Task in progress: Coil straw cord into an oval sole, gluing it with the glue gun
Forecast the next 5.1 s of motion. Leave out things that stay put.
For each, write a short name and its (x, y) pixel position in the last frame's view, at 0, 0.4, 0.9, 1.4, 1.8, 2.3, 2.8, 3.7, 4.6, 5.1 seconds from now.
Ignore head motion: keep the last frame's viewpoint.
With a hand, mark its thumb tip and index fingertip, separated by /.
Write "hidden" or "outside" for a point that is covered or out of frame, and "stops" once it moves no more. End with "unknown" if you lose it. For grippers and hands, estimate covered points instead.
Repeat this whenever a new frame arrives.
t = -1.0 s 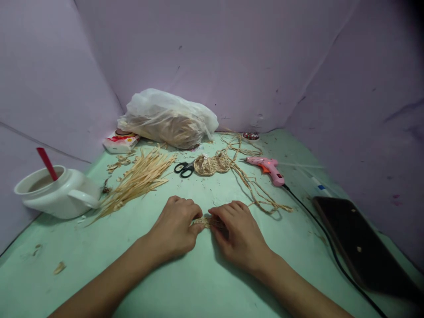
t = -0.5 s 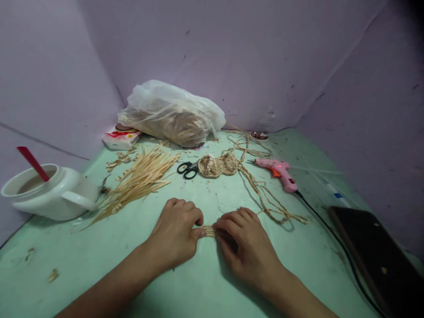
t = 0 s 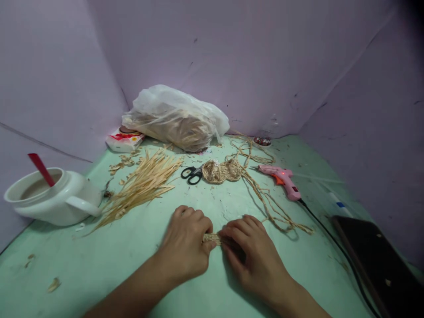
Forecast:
small oval coiled straw sole: (213, 238) (225, 238) (238, 248) (245, 249) (248, 248) (231, 250) (229, 241) (235, 235) (232, 230) (218, 218)
long braided straw cord: (267, 203) (267, 203) (267, 203) (267, 203) (267, 203) (267, 203) (267, 203) (262, 195) (294, 210) (291, 211)
left hand: (212, 241)/(210, 239) (213, 257)/(209, 231) (222, 242)/(224, 241) (234, 249)/(236, 242) (234, 245)/(237, 244) (217, 239)/(209, 244) (221, 258)/(218, 247) (211, 245)/(216, 241) (209, 245)/(215, 243) (198, 237)/(200, 237)
right hand: (227, 245)/(219, 240) (233, 247)/(227, 231) (257, 232)/(250, 233) (256, 256)/(246, 244) (258, 250)/(248, 245) (246, 261)/(239, 264) (240, 262)/(225, 255) (257, 229)/(252, 232) (318, 206)/(322, 195) (321, 206)/(324, 191)

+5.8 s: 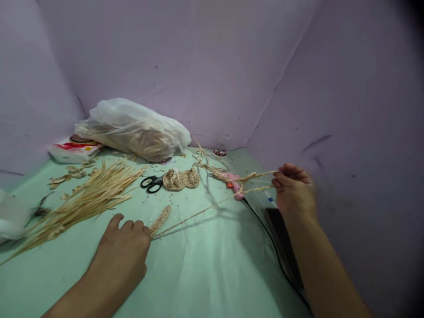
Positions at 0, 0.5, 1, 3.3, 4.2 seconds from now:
small oval coiled straw sole: (160, 221) (154, 215) (150, 215) (174, 227) (162, 237)
long braided straw cord: (246, 187) (237, 174) (228, 160) hidden (206, 202)
left hand: (130, 249)/(144, 242) (138, 222)/(141, 208) (213, 162)/(210, 158) (139, 261)/(159, 254) (150, 254)/(161, 248)
right hand: (272, 173)/(284, 168) (259, 160)/(269, 154) (256, 154)/(263, 148) unknown

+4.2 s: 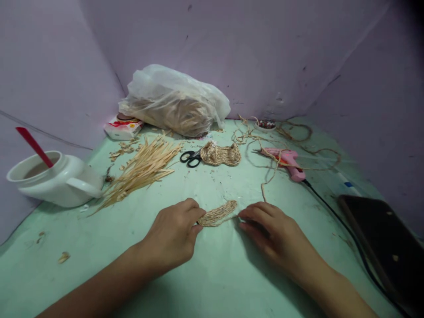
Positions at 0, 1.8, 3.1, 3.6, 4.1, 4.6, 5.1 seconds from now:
long braided straw cord: (268, 179) (262, 164) (277, 167) stops
pink hot glue gun: (286, 160) (286, 160) hidden (283, 173) (257, 208) (272, 211) (268, 225)
left hand: (197, 225)/(206, 221) (197, 221)/(205, 218) (195, 220)/(205, 223) (200, 222)/(206, 220) (203, 218)/(208, 212) stops
right hand: (244, 223)/(238, 221) (268, 135)/(270, 130) unknown

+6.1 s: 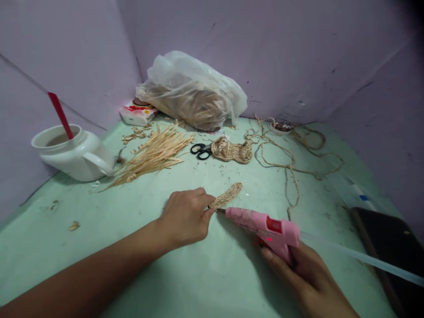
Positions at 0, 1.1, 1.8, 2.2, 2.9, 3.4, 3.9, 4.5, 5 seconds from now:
pink hot glue gun: (268, 229) (267, 229) (272, 228) (273, 227) (279, 223) (281, 221) (285, 218) (287, 216) (289, 214)
right hand: (262, 248)/(256, 246) (262, 247)/(262, 255) (265, 247)/(266, 256) (268, 246)/(267, 253) (274, 242)/(275, 251) (275, 239)/(279, 250) (278, 236)/(280, 246) (280, 234)/(288, 252) (282, 230)/(288, 248)

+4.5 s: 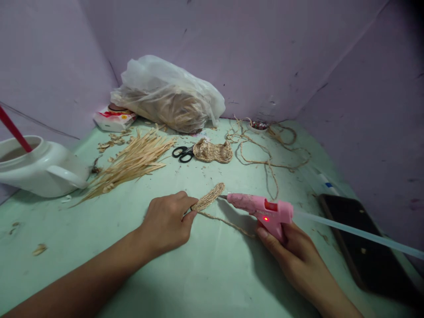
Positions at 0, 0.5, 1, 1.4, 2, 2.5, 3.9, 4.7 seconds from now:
pink hot glue gun: (264, 210) (265, 207) (264, 208) (262, 211) (265, 206) (266, 203) (269, 199) (274, 200)
right hand: (258, 228)/(267, 244) (260, 224)/(267, 240) (259, 223)/(264, 236) (257, 227)/(261, 238) (260, 223)/(268, 238) (260, 218)/(259, 223) (263, 213)/(259, 213) (273, 218)/(272, 221)

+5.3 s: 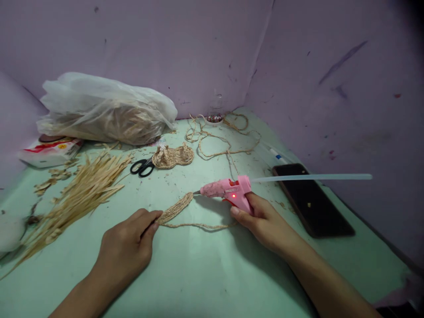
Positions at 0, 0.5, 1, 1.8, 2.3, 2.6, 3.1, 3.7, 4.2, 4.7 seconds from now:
long braided straw cord: (229, 155) (229, 155) (229, 155) (229, 155) (231, 169) (230, 168) stops
pink hot glue gun: (229, 191) (229, 192) (229, 172) (229, 148) stops
left hand: (154, 222)/(161, 215) (153, 221)/(160, 215) (153, 222)/(162, 216) (152, 225)/(165, 220) (154, 227)/(164, 222) (154, 228)/(165, 222) (151, 232)/(166, 222) stops
right hand: (232, 209)/(234, 211) (232, 210)/(242, 216) unknown

